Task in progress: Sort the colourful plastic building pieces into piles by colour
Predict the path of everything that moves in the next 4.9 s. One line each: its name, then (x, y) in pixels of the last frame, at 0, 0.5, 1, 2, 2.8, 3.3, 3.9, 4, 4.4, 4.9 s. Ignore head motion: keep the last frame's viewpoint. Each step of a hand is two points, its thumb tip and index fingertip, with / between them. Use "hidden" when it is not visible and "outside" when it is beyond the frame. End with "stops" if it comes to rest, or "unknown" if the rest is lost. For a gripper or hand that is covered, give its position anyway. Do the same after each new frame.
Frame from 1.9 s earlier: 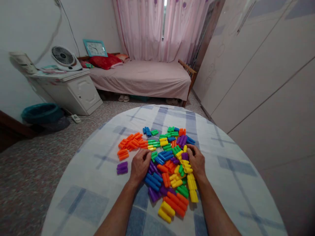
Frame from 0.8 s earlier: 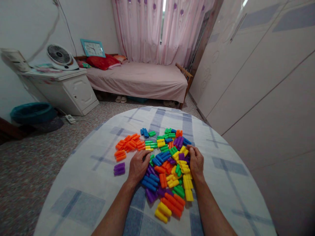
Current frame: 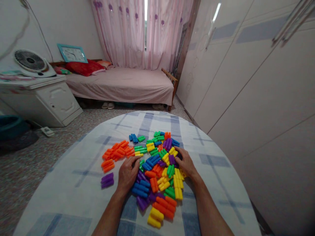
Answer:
purple building piece: (172, 159) (182, 152) (192, 154) (182, 151) (197, 155) stops
purple building piece: hidden (177, 164) (177, 164) (177, 164) (176, 161) (183, 156) (192, 153) (192, 153) (192, 153) hidden
purple building piece: (168, 144) (168, 144) (168, 144) (168, 144) (168, 144) (168, 144) (168, 144) (168, 144) (168, 142) (190, 142)
right hand: (177, 157)/(174, 148) (181, 153)/(179, 146) (195, 152)/(194, 147) (184, 149)/(184, 147) (176, 164)/(175, 159) (182, 158)/(182, 155) (173, 152)/(174, 143) (169, 154)/(169, 144) (169, 153)/(168, 146) (192, 148)/(191, 143)

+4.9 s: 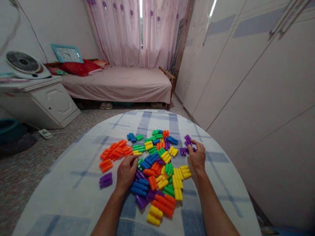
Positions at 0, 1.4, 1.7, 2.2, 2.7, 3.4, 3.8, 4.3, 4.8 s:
purple building piece: (167, 145) (171, 142) (185, 138) (185, 141) stops
purple building piece: (160, 162) (160, 162) (160, 162) (160, 162) (160, 162) (160, 162) (160, 162) (160, 161) (181, 149)
right hand: (190, 145)/(190, 141) (175, 148)/(175, 145) (191, 144)/(191, 141) (197, 148)/(196, 145) (173, 149)/(172, 144) (171, 151)/(169, 147) (171, 150)/(168, 147) (159, 167)/(159, 158) (175, 147)/(173, 145)

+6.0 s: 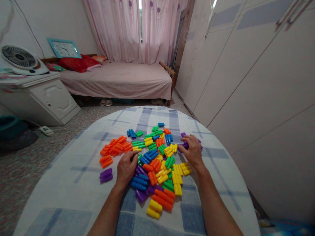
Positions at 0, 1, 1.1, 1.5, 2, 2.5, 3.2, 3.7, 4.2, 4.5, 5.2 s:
purple building piece: (106, 176) (106, 176) (106, 176) (121, 169) (138, 161) (162, 159) stops
left hand: (137, 155)/(140, 152) (136, 155)/(139, 153) (136, 156)/(139, 153) (114, 172)/(116, 167) (145, 161)/(145, 155) (138, 152)/(140, 150) stops
right hand: (182, 145)/(182, 141) (176, 144)/(173, 142) (176, 144)/(173, 142) (177, 144)/(174, 141) (177, 144)/(173, 141) (176, 144)/(173, 142) (173, 149)/(169, 145) (176, 150)/(169, 145) (180, 148)/(174, 145) (178, 147)/(173, 146) (175, 150)/(171, 146)

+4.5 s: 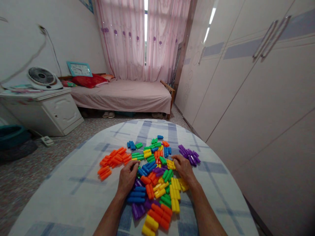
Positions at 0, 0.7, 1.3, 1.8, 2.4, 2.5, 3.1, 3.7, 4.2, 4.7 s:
orange building piece: (166, 144) (166, 144) (166, 144) (166, 144) (166, 144) (166, 144) (166, 144) (166, 144) (167, 145) (132, 143)
left hand: (139, 163)/(141, 162) (138, 163)/(141, 162) (138, 163)/(141, 162) (138, 164)/(141, 162) (140, 159)/(142, 154) (140, 159)/(143, 154) (143, 150)/(143, 145) (163, 149)/(164, 147) (166, 144)/(166, 146) (133, 145)/(134, 142)
right hand: (176, 160)/(171, 158) (173, 162)/(170, 158) (194, 161)/(195, 155) (205, 163)/(206, 158) (204, 162)/(204, 157) (204, 162)/(204, 157) (203, 162)/(202, 157) stops

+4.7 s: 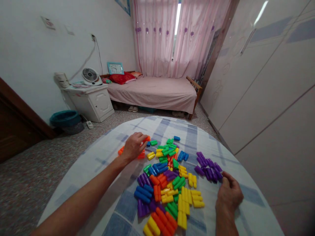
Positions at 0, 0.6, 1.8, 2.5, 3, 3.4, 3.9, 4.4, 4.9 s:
orange building piece: (147, 139) (137, 145) hidden hidden hidden hidden hidden hidden hidden
green building piece: (154, 143) (154, 143) (152, 137) (158, 143) (170, 146) (179, 150) (182, 144) (187, 147) (187, 147)
left hand: (147, 142)/(149, 139) (124, 143)/(125, 142) (152, 139)/(153, 135) (158, 145)/(160, 141) (170, 150)/(173, 144) (180, 155)/(183, 150) (179, 147)/(182, 144) (182, 142)/(185, 139) (174, 137)/(176, 135)

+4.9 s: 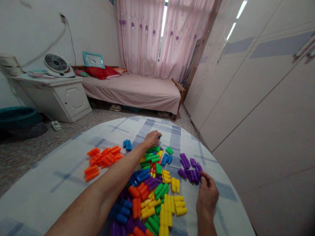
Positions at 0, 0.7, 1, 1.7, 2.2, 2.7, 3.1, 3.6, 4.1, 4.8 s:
blue building piece: (167, 159) (167, 159) (169, 160) (133, 142) (130, 142) stops
small blue building piece: (159, 137) (144, 139) (133, 140) (133, 140) hidden hidden hidden hidden hidden hidden
green building piece: (154, 144) (154, 144) (154, 144) (154, 144) (154, 144) (158, 143) (166, 146) stops
small purple building piece: hidden hidden hidden hidden hidden (163, 149) (168, 153) (174, 158) (181, 164) (179, 176)
left hand: (158, 139)/(160, 137) (149, 142)/(150, 141) (171, 164)/(168, 158) (134, 139)/(134, 135) (147, 141)/(151, 137) (156, 144)/(158, 140) (166, 151)/(165, 141) (164, 150)/(166, 141) (181, 166)/(184, 162) (126, 172)/(129, 167)

